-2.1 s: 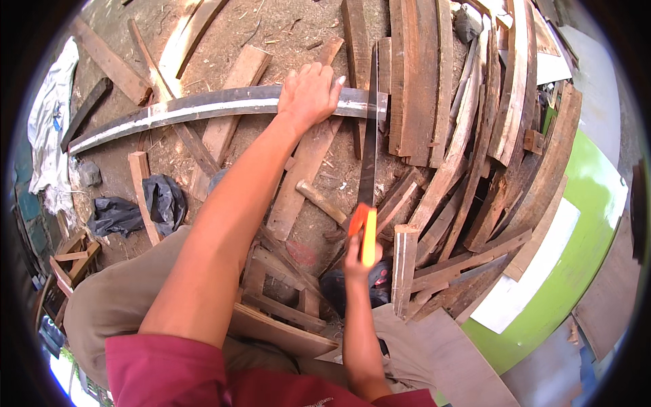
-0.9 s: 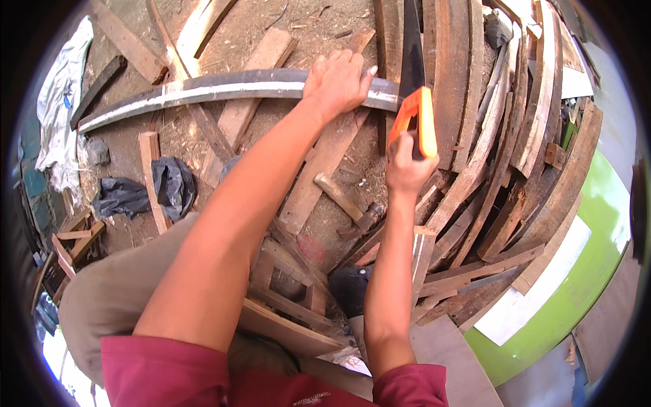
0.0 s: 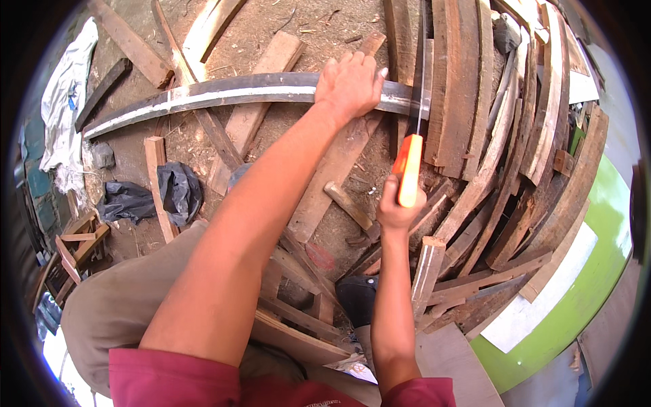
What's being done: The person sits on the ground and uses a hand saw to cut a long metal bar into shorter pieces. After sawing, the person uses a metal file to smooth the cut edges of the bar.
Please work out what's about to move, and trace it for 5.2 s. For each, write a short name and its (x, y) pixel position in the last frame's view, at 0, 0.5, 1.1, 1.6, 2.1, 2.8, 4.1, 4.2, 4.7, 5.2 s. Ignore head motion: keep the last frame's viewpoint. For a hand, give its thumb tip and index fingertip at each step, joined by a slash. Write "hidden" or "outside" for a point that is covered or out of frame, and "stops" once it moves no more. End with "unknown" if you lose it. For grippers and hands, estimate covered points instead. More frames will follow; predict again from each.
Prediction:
hand saw with orange and yellow handle: (417, 114) (421, 88) (416, 94) (422, 94) (412, 104) (428, 159) (416, 170) (409, 206) (412, 189) (422, 184)
long dark bar with white stripe: (251, 89) (259, 87) (250, 91) (246, 88) (245, 95) (266, 94) (277, 92) (274, 94) stops
left hand: (382, 71)/(365, 68) (381, 74)/(366, 68) (390, 96)/(365, 73) (363, 113)/(363, 87) (360, 115)/(366, 95) (405, 122)/(398, 87) (402, 85)/(378, 92) (402, 88)/(377, 97) (401, 88)/(377, 95) (408, 84)/(383, 91)
right hand: (393, 183)/(389, 194) (403, 164)/(401, 173) (401, 155)/(397, 163) (399, 156)/(408, 150) (389, 165)/(391, 165) (403, 221)/(400, 223) (398, 232)/(394, 238) (395, 260)/(390, 265) (398, 245)/(401, 234) (402, 248)/(399, 252)

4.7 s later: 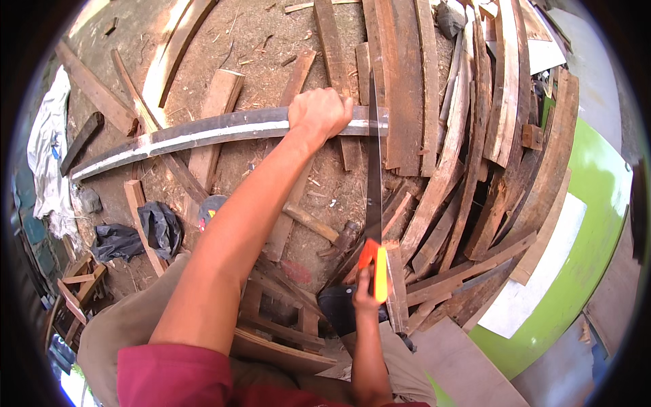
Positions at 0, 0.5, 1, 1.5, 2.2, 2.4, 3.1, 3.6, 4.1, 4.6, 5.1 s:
hand saw with orange and yellow handle: (373, 198) (384, 192) (384, 168) (391, 157) (390, 234) (386, 149) (380, 251) (384, 252) (391, 242) (385, 228) (389, 175)
left hand: (349, 101)/(329, 111) (357, 95)/(336, 106) (353, 93)/(327, 99) (329, 125)/(325, 96) (321, 128)/(329, 110) (323, 130)/(331, 111) (321, 132)/(326, 113) (320, 129)/(327, 112) (320, 131)/(328, 112) (321, 128)/(330, 111) (327, 132)/(332, 112)
right hand: (365, 255)/(367, 244) (370, 257)/(368, 261) (375, 240)/(374, 237) (383, 227)/(380, 227) (381, 287)/(379, 289) (377, 215)/(372, 225) (367, 313)/(367, 305) (369, 321)/(371, 309) (374, 305)/(376, 298) (369, 296)/(371, 290) (380, 248)/(374, 254)

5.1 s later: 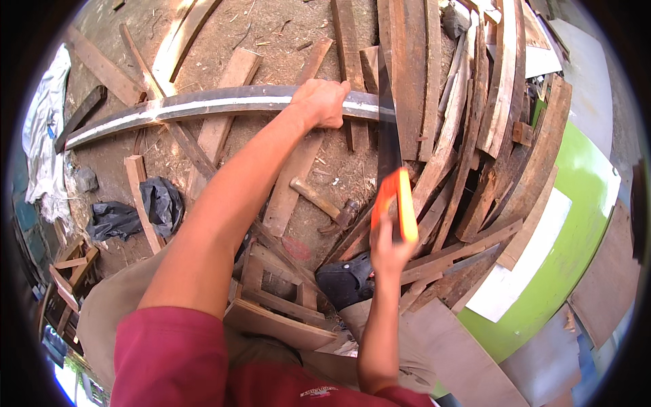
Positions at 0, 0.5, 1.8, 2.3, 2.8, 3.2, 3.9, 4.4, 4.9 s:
hand saw with orange and yellow handle: (390, 153) (388, 131) (384, 155) (390, 118) (388, 123) (388, 125) (371, 204) (372, 219) (374, 210)
long dark bar with white stripe: (226, 101) (231, 99) (240, 99) (241, 98) (243, 97) (238, 100) stops
right hand: (382, 218)/(377, 224) (373, 199)/(370, 208) (370, 212)/(367, 217) (372, 195)/(370, 202) (370, 184)/(367, 193) (375, 185)/(372, 193) (360, 260)/(359, 256) (358, 278)/(358, 273) (367, 262)/(366, 257)

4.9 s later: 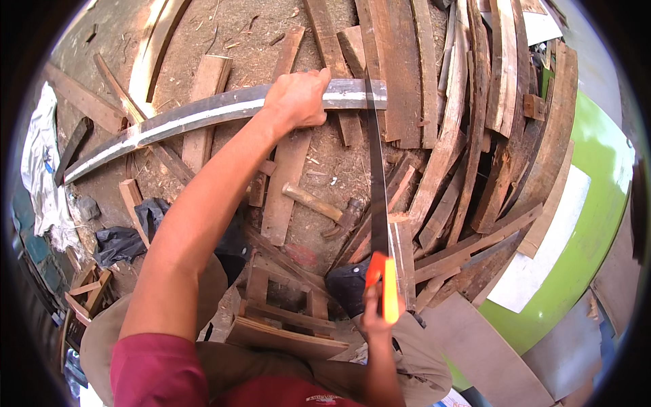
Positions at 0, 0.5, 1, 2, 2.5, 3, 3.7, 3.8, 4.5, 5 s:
hand saw with orange and yellow handle: (378, 212) (385, 177) (388, 146) (401, 155) (378, 115) (384, 138) (385, 99) (382, 103) (382, 212) (387, 166)
right hand: (372, 270)/(372, 264) (379, 243)/(379, 241) (384, 211)/(382, 214) (397, 228)/(394, 232) (365, 198)/(366, 198) (368, 213)/(370, 213) (371, 175)/(371, 184) (367, 185)/(368, 192) (375, 264)/(374, 258) (378, 233)/(375, 229)

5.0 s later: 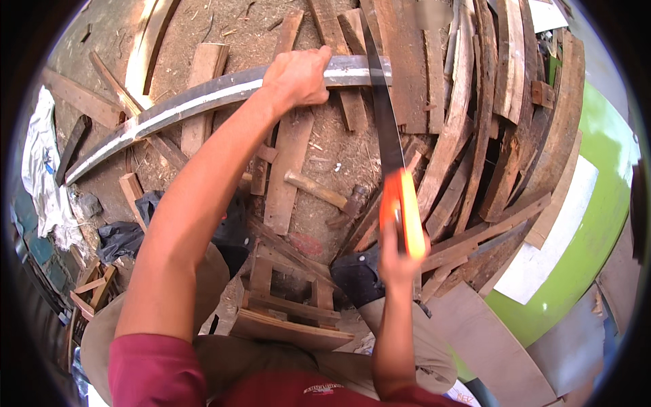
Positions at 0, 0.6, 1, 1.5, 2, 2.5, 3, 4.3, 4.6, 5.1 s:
hand saw with orange and yellow handle: (391, 151) (384, 82) (384, 61) (381, 111) (377, 176) (378, 214) (481, 357) hidden hidden hidden
long dark bar with white stripe: (218, 93) (220, 85) (217, 85) (212, 93) (211, 91) (193, 91) (165, 155) (110, 267) (100, 252) (104, 250)
left hand: (313, 82)/(315, 62) (316, 73)/(314, 53) (313, 74)/(314, 58) (312, 79)/(312, 59) (310, 77)/(311, 58) (305, 75)/(308, 51) (298, 144)/(315, 125) (245, 337)/(267, 308) (234, 318)/(257, 284) (221, 295)/(236, 226)
right hand: (384, 220)/(380, 216) (373, 151)/(375, 156) (374, 138)/(375, 147) (371, 194)/(371, 192) (368, 237)/(370, 231) (372, 277)/(374, 279) (435, 373)/(440, 372) outside (555, 377)/(556, 362) outside/(531, 390)

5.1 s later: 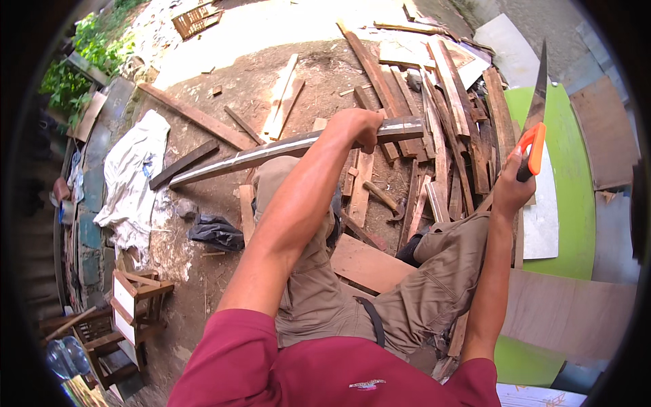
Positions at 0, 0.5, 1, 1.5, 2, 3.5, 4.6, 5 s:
hand saw with orange and yellow handle: (535, 115) (513, 106) (489, 122) (470, 148) (488, 143) (466, 212) (400, 150) (397, 155)
long dark bar with white stripe: (295, 146) (302, 125) (294, 128) (301, 123) (284, 116) (314, 159) (322, 153) (323, 152)
left hand: (363, 151)/(369, 133) (353, 122)/(366, 102) (355, 116)/(369, 103) (368, 124)/(370, 89) (370, 93)/(361, 71) (388, 168)/(382, 154) (380, 137)/(369, 132) (372, 134)/(363, 130)
right hand: (516, 147)/(511, 155) (505, 140)/(512, 135) (495, 160)/(499, 152) (485, 181)/(487, 174) (495, 170)/(499, 165) (466, 253)/(464, 259) (404, 174)/(405, 174) (399, 181)/(402, 184)

